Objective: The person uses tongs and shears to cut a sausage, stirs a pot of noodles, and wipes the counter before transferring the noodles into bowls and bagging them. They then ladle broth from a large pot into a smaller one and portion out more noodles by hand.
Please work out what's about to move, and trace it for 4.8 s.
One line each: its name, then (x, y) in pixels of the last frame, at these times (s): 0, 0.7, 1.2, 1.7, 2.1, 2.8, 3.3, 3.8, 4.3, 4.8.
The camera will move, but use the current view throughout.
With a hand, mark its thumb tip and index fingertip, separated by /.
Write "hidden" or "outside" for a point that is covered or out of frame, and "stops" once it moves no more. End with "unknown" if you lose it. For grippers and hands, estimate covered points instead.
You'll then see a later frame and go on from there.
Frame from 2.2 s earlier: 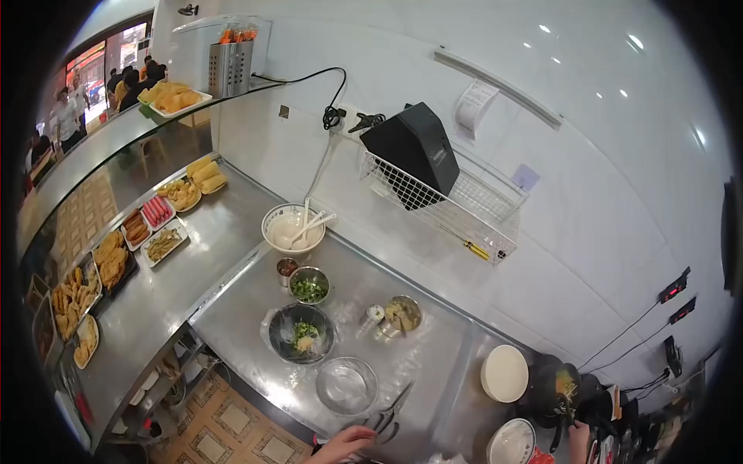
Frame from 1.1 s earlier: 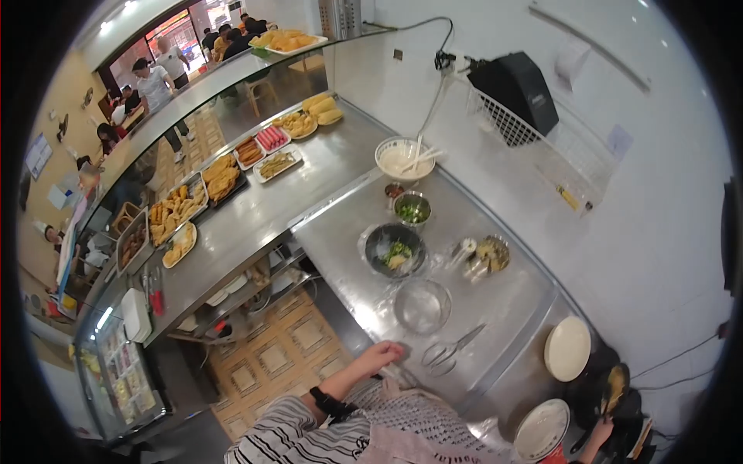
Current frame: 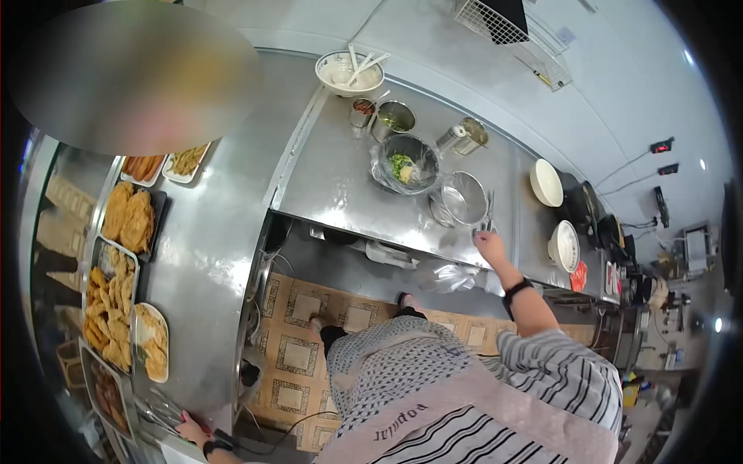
metal kitchen shears: (489, 218) (487, 236) (491, 252) (495, 272) (499, 293) (591, 300) (609, 244) (604, 225) stops
red-handled metal tongs: (169, 409) (133, 235) (120, 188) (119, 206) (140, 184) (577, 277) (599, 218) (599, 207) stops
brown sausage: hidden hidden hidden hidden (154, 139) (590, 285) (614, 220) (610, 205) stops
left hand: (182, 412)/(183, 427) (138, 257)/(131, 250) (133, 192)/(131, 190) (133, 194)/(131, 196) (141, 191)/(147, 195) (575, 274)/(567, 280) (598, 218)/(596, 223) (601, 206)/(598, 208) stops
right hand: (479, 235)/(480, 232) (479, 244)/(491, 234) (481, 256)/(490, 249) (425, 213)/(428, 211) (504, 274)/(491, 271) (609, 317)/(587, 303) (620, 234)/(607, 243) (613, 219)/(599, 226) stops

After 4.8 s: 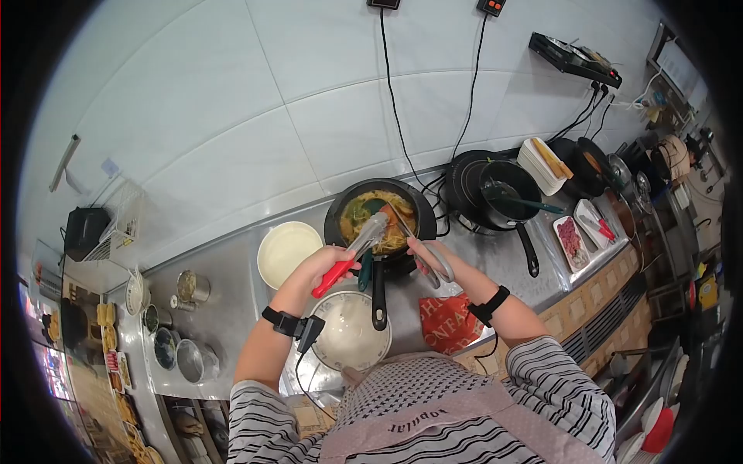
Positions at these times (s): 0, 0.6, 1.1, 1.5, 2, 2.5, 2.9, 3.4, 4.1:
metal kitchen shears: (418, 245) (421, 251) (464, 285) (465, 282) stops
red-handled metal tongs: (352, 252) (362, 238) (273, 354) (248, 351) stops
green ladle: (367, 260) (367, 260) (367, 260) (364, 240) (401, 226) (378, 227) (401, 228) (379, 225) (409, 240)
left hand: (351, 251)/(354, 257) (353, 258)/(349, 255) (280, 355)/(265, 354) (260, 350)/(236, 351) (325, 352)/(315, 344) (305, 348)/(294, 339) (362, 300)/(346, 283) (385, 277)/(386, 291) (370, 283)/(371, 286)
right hand: (410, 238)/(411, 255) (405, 250)/(418, 263) (468, 300)/(476, 286) (356, 289)/(361, 269) (445, 263)/(434, 241) (414, 249)/(395, 234) (442, 254)/(429, 234) (410, 246)/(392, 230) (423, 242)/(425, 243)

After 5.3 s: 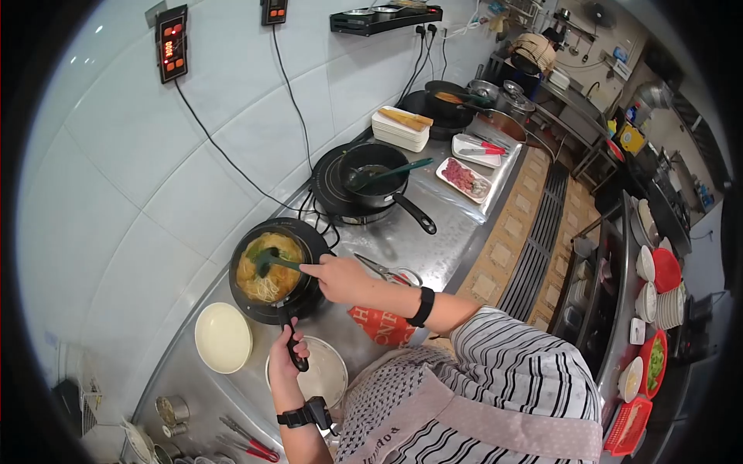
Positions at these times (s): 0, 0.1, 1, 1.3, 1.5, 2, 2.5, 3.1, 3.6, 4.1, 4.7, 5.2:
black saucepan of noodles: (269, 267) (271, 267) (269, 272) (270, 271) (270, 270) (272, 269) (271, 268) (233, 294) (199, 320) (263, 281) (276, 263) (270, 265)
green ladle: (282, 262) (270, 260) (274, 255) (282, 275) (296, 283) (288, 267) (288, 267) (288, 267) (288, 267) (288, 267) (306, 264) (286, 256)
red cloth with lettering: (382, 325) (382, 325) (382, 325) (382, 325) (382, 325) (382, 325) (397, 276) (292, 239) (265, 296) (361, 297) (364, 311) (364, 311)
left hand: (284, 325)/(294, 319) (284, 325)/(294, 319) (284, 326)/(291, 324) (284, 327)/(290, 325) (283, 326)/(290, 324) (255, 393)/(254, 388) (277, 316)/(289, 314) (256, 349)/(254, 348) (231, 377)/(230, 375) (277, 340)/(276, 338) (274, 322)/(290, 319) (285, 324)/(291, 321)
right hand: (323, 280)/(304, 269) (314, 282)/(297, 268) (306, 279)/(289, 262) (326, 296)/(305, 285) (336, 301)/(315, 291) (366, 298)/(373, 281) (407, 256)/(392, 256) (277, 259)/(278, 231) (275, 320)/(259, 316) (359, 289)/(350, 278) (343, 285)/(327, 267) (311, 278)/(302, 262)

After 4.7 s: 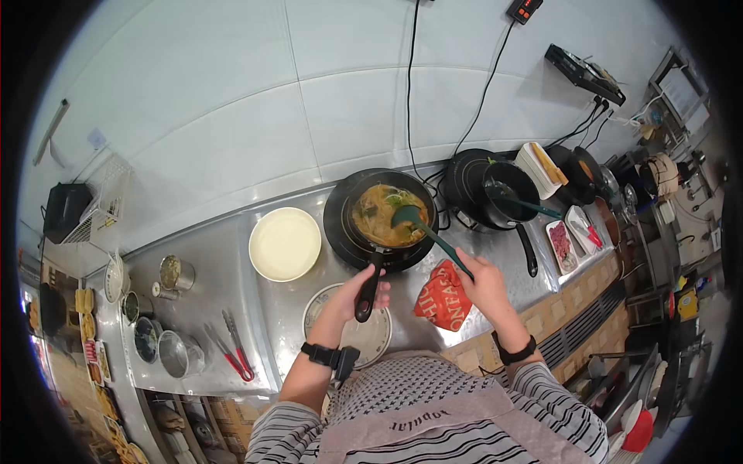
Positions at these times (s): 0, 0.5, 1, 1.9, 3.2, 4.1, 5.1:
green ladle: (431, 234) (406, 215) (417, 220) (412, 224) stops
red cloth with lettering: (443, 297) (443, 297) (443, 297) (411, 304) (407, 312) (408, 316) (500, 271)
white bowl with patterned rim: (348, 326) (348, 326) (348, 326) (347, 326) (309, 372) (286, 392) (318, 339)
left hand: (372, 266)/(384, 272) (381, 274)/(385, 275) (380, 273)/(386, 276) (309, 338)/(298, 327) (283, 394)/(275, 378) (278, 423)/(271, 408) (468, 315)/(463, 292)
right hand: (461, 274)/(458, 250) (425, 249)/(426, 230) (436, 269)/(439, 246) (406, 313)/(397, 304) (387, 306)/(388, 292) (367, 297)/(376, 281) (492, 262)/(495, 248)

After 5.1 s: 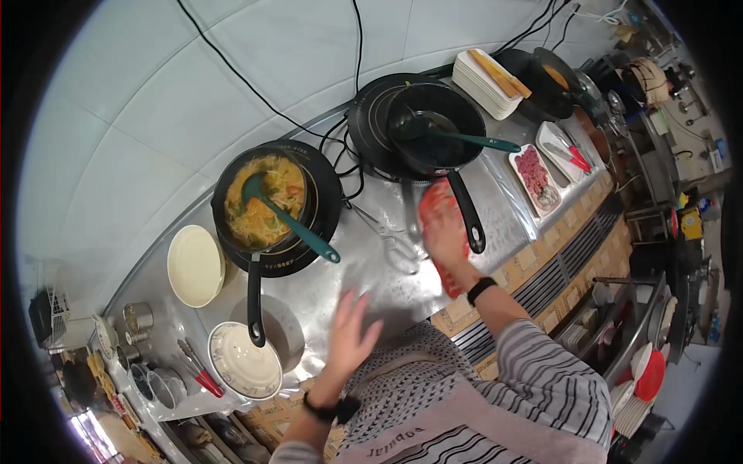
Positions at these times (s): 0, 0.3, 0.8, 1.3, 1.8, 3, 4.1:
metal kitchen shears: (390, 239) (338, 261) (301, 314) (300, 326) stops
black saucepan of noodles: (266, 202) (266, 202) (266, 202) (266, 202) (266, 202) (266, 202) (256, 225)
red cloth with lettering: (443, 234) (394, 241) (375, 218) (414, 279) (431, 260) (438, 257) (438, 257)
white bowl with patterned rim: (245, 360) (245, 360) (245, 360) (245, 360) (327, 451) hidden hidden
left hand: (380, 326)/(367, 296) (392, 308)/(370, 280) (334, 338)/(319, 320) (309, 350)/(299, 345) (363, 449)/(369, 449) outside (239, 331)/(236, 330)
right hand: (427, 226)/(428, 207) (383, 236)/(375, 217) (350, 209)/(351, 192) (414, 296)/(395, 292) (413, 327)/(401, 312) (426, 347)/(423, 331) (251, 347)/(224, 333)

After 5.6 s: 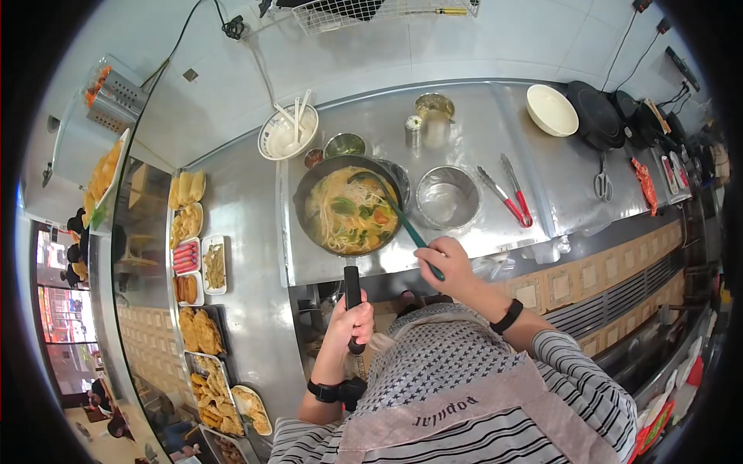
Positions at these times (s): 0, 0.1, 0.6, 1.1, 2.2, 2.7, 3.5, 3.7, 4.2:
black saucepan of noodles: (348, 206) (345, 205) (340, 194) (338, 187) (338, 174) (345, 168) (354, 160) (356, 159) (359, 154)
green ladle: (397, 212) (395, 216) (385, 213) (383, 212) (379, 211) (383, 206) (386, 202) stops
left hand: (367, 304)/(363, 300) (369, 299)/(363, 295) (372, 282)/(366, 281) (372, 274)/(367, 276) (373, 264)/(367, 264) (379, 258)/(371, 259) (384, 251)/(376, 252) stops
right hand: (425, 262)/(421, 254) (415, 263)/(413, 256) (392, 268)/(395, 260) (386, 265)/(391, 259) (380, 265)/(384, 258) (384, 259)/(387, 253) (384, 259)/(389, 249) stops

